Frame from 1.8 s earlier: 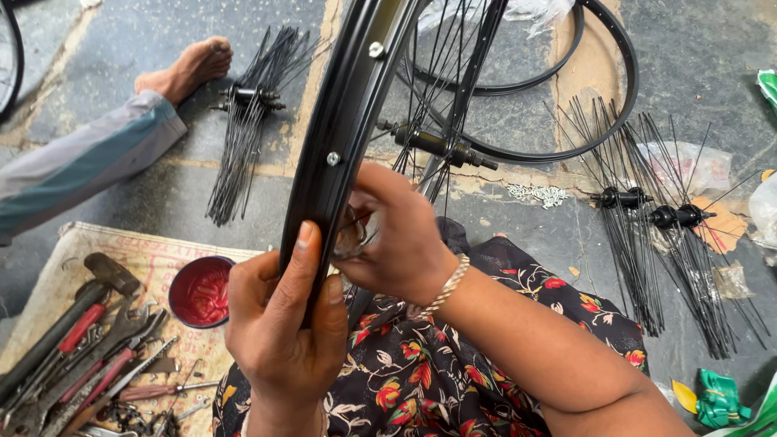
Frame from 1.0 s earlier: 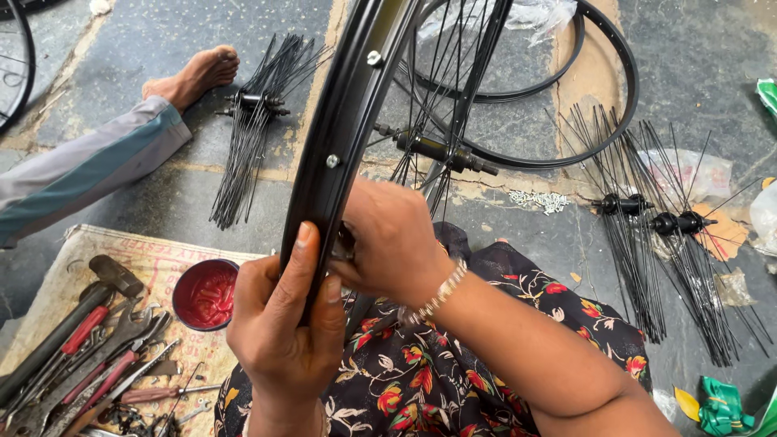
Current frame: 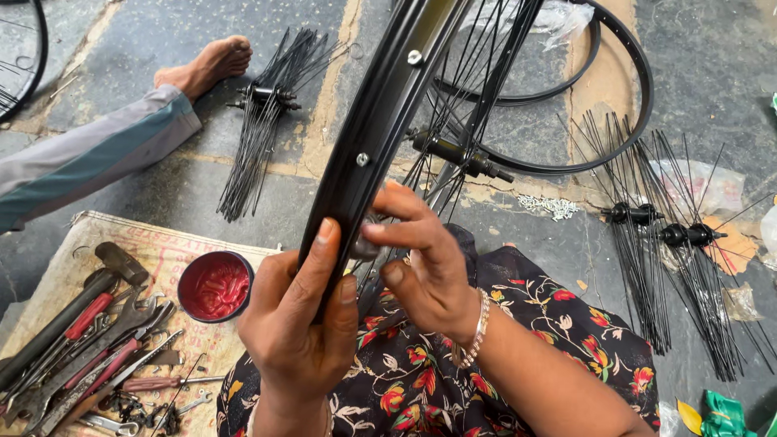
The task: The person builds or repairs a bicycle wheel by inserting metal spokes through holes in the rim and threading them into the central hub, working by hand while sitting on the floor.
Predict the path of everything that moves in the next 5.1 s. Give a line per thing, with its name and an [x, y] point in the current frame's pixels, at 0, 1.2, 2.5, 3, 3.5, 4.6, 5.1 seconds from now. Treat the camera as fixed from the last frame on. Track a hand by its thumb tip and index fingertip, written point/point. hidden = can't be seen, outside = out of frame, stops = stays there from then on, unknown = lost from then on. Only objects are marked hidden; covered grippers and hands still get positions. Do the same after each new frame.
black spoked bicycle wheel: [419, 146] [415, 148] [419, 151] [416, 147] [403, 154] [408, 134] [411, 135]
round metal spoke wrench: [364, 246] [360, 244] [370, 248] [402, 207] [396, 159] hidden [502, 231]
left hand: [347, 272]/[324, 230] [336, 276]/[312, 234] [343, 279]/[314, 238] [306, 298]/[288, 232] [337, 290]/[357, 247] [286, 273]/[297, 230] unknown
right hand: [378, 267]/[369, 228] [326, 261]/[332, 204] [370, 262]/[384, 232] [409, 225]/[405, 186] [428, 159]/[417, 120] [492, 226]/[500, 211] [518, 214]/[527, 209]

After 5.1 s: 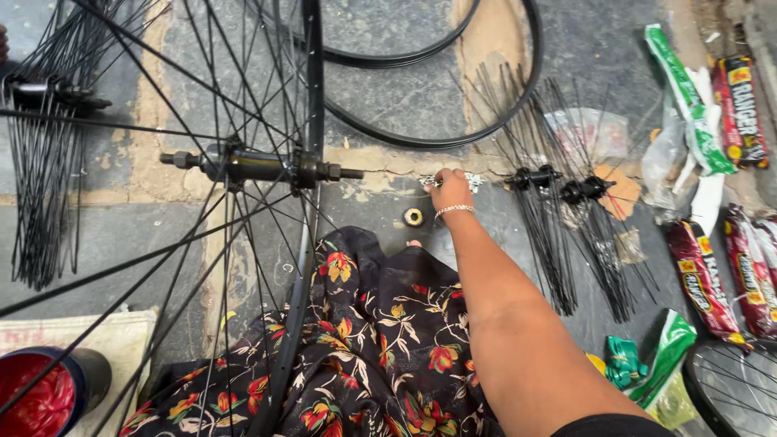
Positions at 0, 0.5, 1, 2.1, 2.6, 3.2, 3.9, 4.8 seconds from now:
black spoked bicycle wheel: [240, 168] [250, 163] [169, 270] outside outside outside outside outside
small silver spoke nipple: hidden [443, 168] [401, 207] hidden hidden hidden hidden hidden
right hand: [429, 185]/[437, 179] [439, 164]/[444, 165] [431, 219]/[420, 198] outside outside unknown

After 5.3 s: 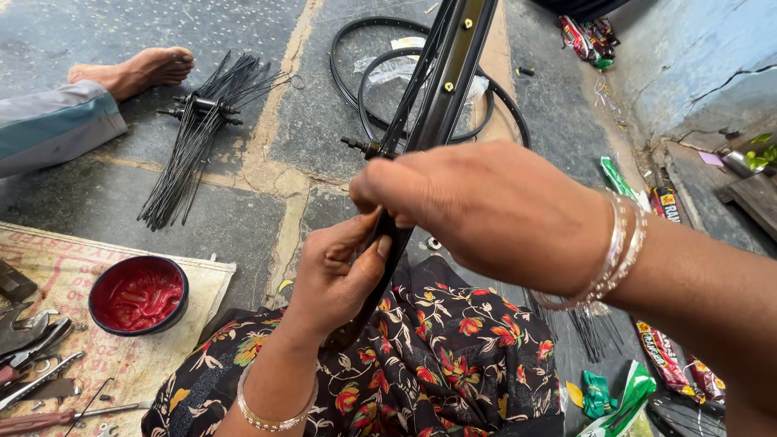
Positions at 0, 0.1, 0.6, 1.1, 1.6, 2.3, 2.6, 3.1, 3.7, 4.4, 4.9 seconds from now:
black spoked bicycle wheel: [413, 146] [409, 147] [404, 154] [403, 159] [404, 156] [388, 151] [409, 145] [422, 139] [425, 134] [426, 136] [442, 141]
small silver spoke nipple: hidden hidden hidden hidden hidden [343, 228] [347, 227] [352, 227] [359, 226] hidden hidden
left hand: [384, 242]/[394, 214] [386, 241]/[395, 226] [388, 245]/[401, 224] [391, 248]/[396, 243] [388, 251]/[375, 249] [343, 234]/[316, 208] [358, 233]/[354, 218] [370, 230]/[364, 213] [355, 233]/[347, 217] [364, 233]/[362, 219] [377, 234]/[373, 214]
right hand: [406, 210]/[378, 190] [407, 223]/[373, 202] [399, 226]/[367, 203] [398, 240]/[367, 218] [359, 242]/[373, 230] [404, 211]/[404, 181] [378, 223]/[360, 207] [370, 216]/[382, 198] [364, 217]/[367, 200] [381, 223]/[384, 205] [386, 220]/[399, 199]

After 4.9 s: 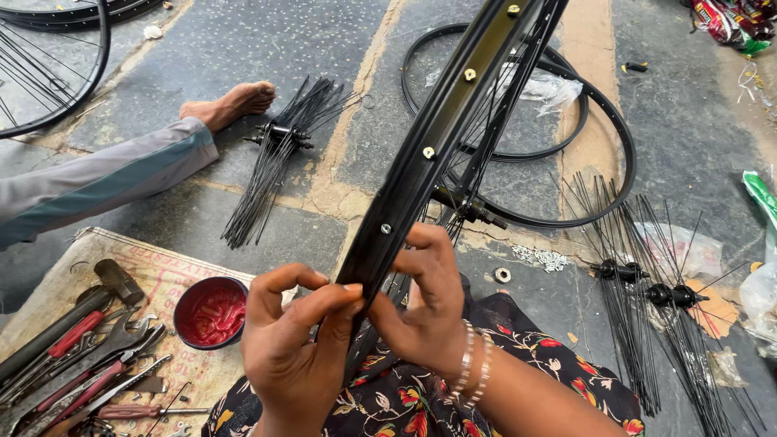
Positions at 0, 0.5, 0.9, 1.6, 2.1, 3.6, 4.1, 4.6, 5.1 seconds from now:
black spoked bicycle wheel: [437, 194] [431, 202] [419, 191] [425, 190] [418, 180] [422, 162] [428, 168] [411, 172] [415, 173]
small silver spoke nipple: hidden [353, 293] [349, 287] [341, 276] [335, 271] hidden hidden hidden hidden
left hand: [359, 299]/[346, 282] [349, 301]/[344, 278] [345, 293]/[341, 279] [331, 284]/[316, 270] [310, 300]/[288, 266] [318, 240]/[256, 211] [348, 276]/[347, 248] [357, 237]/[343, 228] [364, 252]/[355, 236]
right hand: [367, 285]/[376, 266] [362, 286]/[365, 280] [364, 294]/[378, 252] [351, 271]/[373, 257] [351, 266]/[352, 254] [447, 242]/[442, 247] [428, 271]/[388, 210] [414, 273]/[429, 248] [399, 229]/[408, 220]

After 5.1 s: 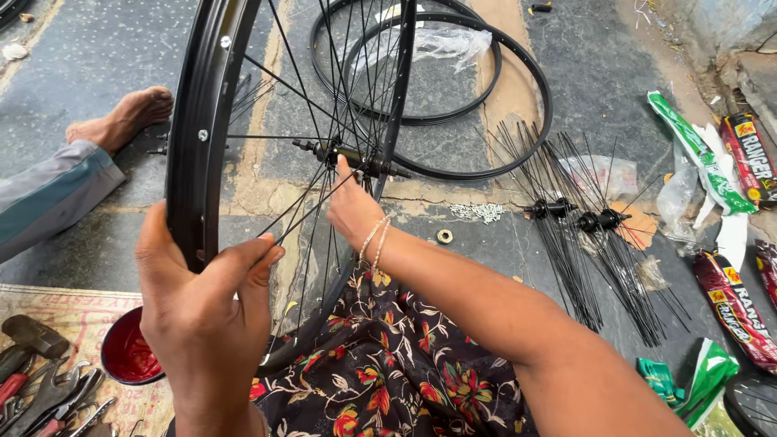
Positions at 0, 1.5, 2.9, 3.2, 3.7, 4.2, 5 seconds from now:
black spoked bicycle wheel: [334, 155] [306, 178] hidden hidden [296, 199] [248, 232] [259, 238]
small silver spoke nipple: hidden hidden hidden [499, 173] [327, 263] hidden hidden
left hand: [276, 254]/[258, 239] [263, 284]/[266, 235] unknown
right hand: [342, 215]/[349, 203] [310, 225]/[297, 204] [481, 221]/[486, 221] [498, 172]/[501, 167] [387, 279]/[338, 270] [214, 364]/[202, 352] [232, 409]/[228, 400]

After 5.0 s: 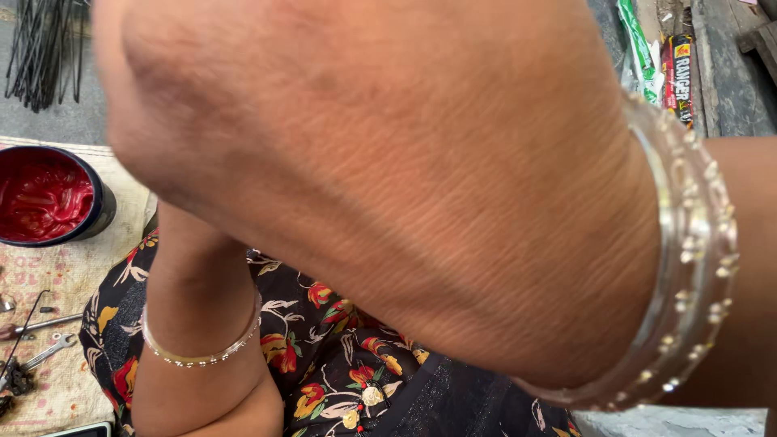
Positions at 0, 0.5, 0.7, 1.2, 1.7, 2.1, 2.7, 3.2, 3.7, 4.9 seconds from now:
left hand: [277, 69]/[276, 37] [297, 97]/[269, 30] [284, 121]/[260, 35] [228, 46]/[191, 10] [258, 38]/outside [262, 47]/outside [272, 56]/[281, 9] [292, 69]/[277, 29] [269, 60]/[278, 14] [266, 38]/[245, 2]
right hand: [270, 137]/[268, 117] [221, 113]/[247, 88] [212, 89]/[228, 53] [266, 16]/outside [256, 31]/outside [284, 45]/[251, 3] [311, 61]/[282, 7] [304, 66]/[299, 41] [299, 58]/[283, 26] [266, 20]/outside

